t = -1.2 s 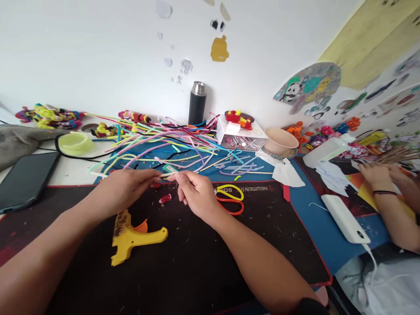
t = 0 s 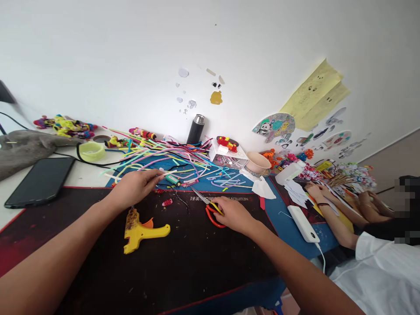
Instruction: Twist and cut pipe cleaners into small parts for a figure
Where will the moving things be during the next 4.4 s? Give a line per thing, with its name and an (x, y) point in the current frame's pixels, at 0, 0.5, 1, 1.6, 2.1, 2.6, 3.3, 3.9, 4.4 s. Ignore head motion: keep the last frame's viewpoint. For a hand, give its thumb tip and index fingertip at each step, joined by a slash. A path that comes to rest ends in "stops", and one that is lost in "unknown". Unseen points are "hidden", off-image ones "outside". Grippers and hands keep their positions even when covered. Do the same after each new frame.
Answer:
pale cream pipe cleaner: (163, 175) (152, 160) (150, 159) (155, 163) (159, 166) (149, 158) (156, 165) stops
scissors with red and yellow handles: (211, 207) (214, 204) (186, 174) (185, 179) (180, 187) (177, 186) (178, 189) stops
left hand: (164, 176)/(165, 176) (152, 163)/(148, 172) (150, 160)/(149, 167) (155, 166)/(154, 168) (160, 169)/(161, 170) (146, 162)/(147, 162) (153, 167)/(153, 168) stops
right hand: (217, 214)/(211, 205) (219, 200)/(214, 204) (190, 175)/(183, 178) (190, 180)/(173, 183) (185, 184)/(168, 194) (184, 189)/(161, 192) (166, 196)/(165, 196) (166, 198)/(166, 198) (164, 199)/(166, 199)

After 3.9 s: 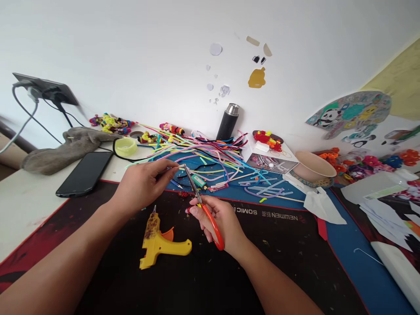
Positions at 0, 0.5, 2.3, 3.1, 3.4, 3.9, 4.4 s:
pale cream pipe cleaner: (180, 166) (179, 167) (177, 164) (89, 141) (118, 147) (163, 178) hidden
scissors with red and yellow handles: (202, 207) (202, 207) (199, 209) (194, 210) (193, 211) (190, 218) (203, 207)
left hand: (177, 169)/(176, 169) (174, 169)/(175, 167) (184, 154)/(177, 158) (166, 165)/(160, 174) (176, 169)/(170, 177) (179, 185)/(170, 187) unknown
right hand: (188, 208)/(189, 205) (186, 209)/(189, 207) (189, 214)/(186, 206) (188, 216)/(184, 214) (189, 216)/(188, 218) (183, 223)/(181, 218) (191, 210)/(187, 201)

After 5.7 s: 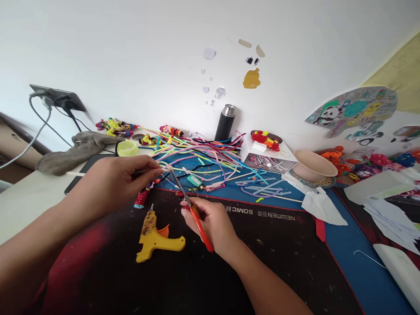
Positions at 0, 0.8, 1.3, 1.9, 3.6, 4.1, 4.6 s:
pale cream pipe cleaner: (164, 170) (171, 171) (169, 170) (168, 168) hidden (137, 211) (182, 179)
scissors with red and yellow handles: (192, 207) (191, 209) (195, 206) (191, 209) (205, 200) (230, 215) (236, 241)
left hand: (161, 168)/(157, 173) (188, 162)/(188, 168) unknown
right hand: (182, 215)/(178, 206) (182, 214)/(180, 208) (182, 211)/(180, 204) (181, 215)/(179, 208) (189, 201)/(188, 193) (225, 217)/(227, 208) (222, 210)/(219, 204)

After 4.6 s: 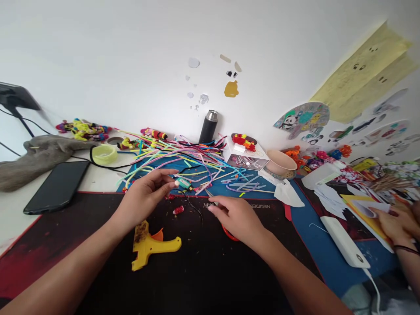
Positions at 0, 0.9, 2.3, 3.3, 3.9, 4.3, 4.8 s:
pale cream pipe cleaner: (175, 182) (144, 226) (125, 245) (133, 234) (132, 233) (124, 237) (127, 228)
scissors with red and yellow handles: (227, 231) (230, 207) stops
left hand: (180, 181)/(179, 174) (179, 188)/(177, 189) (183, 194)/(176, 202) (183, 192)/(174, 202) (185, 195)/(176, 206) (180, 196)/(173, 204) (179, 190)/(171, 201)
right hand: (213, 207)/(209, 202) (178, 187)/(176, 188) (181, 191)/(181, 196) (187, 185)/(180, 189) (184, 189)/(184, 193) (179, 195)/(181, 198) (184, 188)/(180, 193)

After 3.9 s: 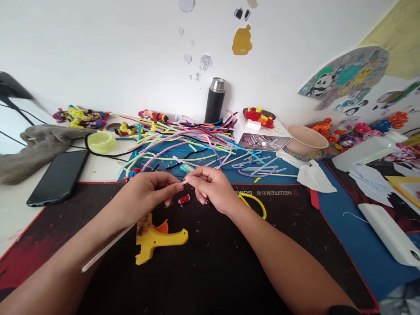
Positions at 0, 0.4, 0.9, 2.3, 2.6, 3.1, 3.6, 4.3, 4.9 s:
pale cream pipe cleaner: (126, 231) (118, 234) (118, 225) (119, 234) (120, 230) (121, 231) (120, 237) (175, 175) (178, 175)
left hand: (188, 185)/(179, 197) (182, 186)/(176, 194) (179, 179)/(172, 191) (181, 187)/(175, 195) (181, 179)/(176, 189) (184, 181)/(178, 192) (184, 181)/(179, 190) (175, 176)/(172, 181) (175, 178)/(174, 181)
right hand: (186, 177)/(188, 181) (182, 184)/(185, 187) (186, 176)/(183, 181) (180, 193)/(183, 198) (182, 182)/(181, 185) (184, 178)/(182, 183) (186, 179)/(185, 186) (207, 156)/(202, 165) (196, 166)/(192, 171)

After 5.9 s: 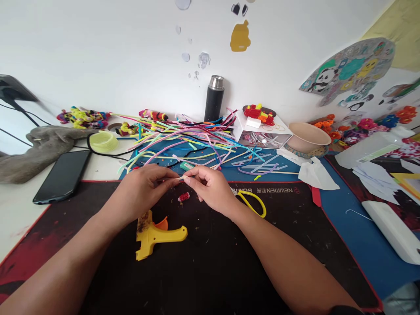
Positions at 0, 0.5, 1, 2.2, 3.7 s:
pale cream pipe cleaner: (182, 179) (182, 180) (183, 180) (164, 158) (160, 153)
left hand: (181, 180)/(180, 183) (181, 181)/(182, 187) (181, 183)/(183, 187) (163, 161)/(162, 165) (157, 158)/(161, 158)
right hand: (184, 178)/(182, 180) (182, 181)/(184, 182) (183, 179)/(187, 184) (155, 230)/(163, 222) (209, 176)/(205, 174)

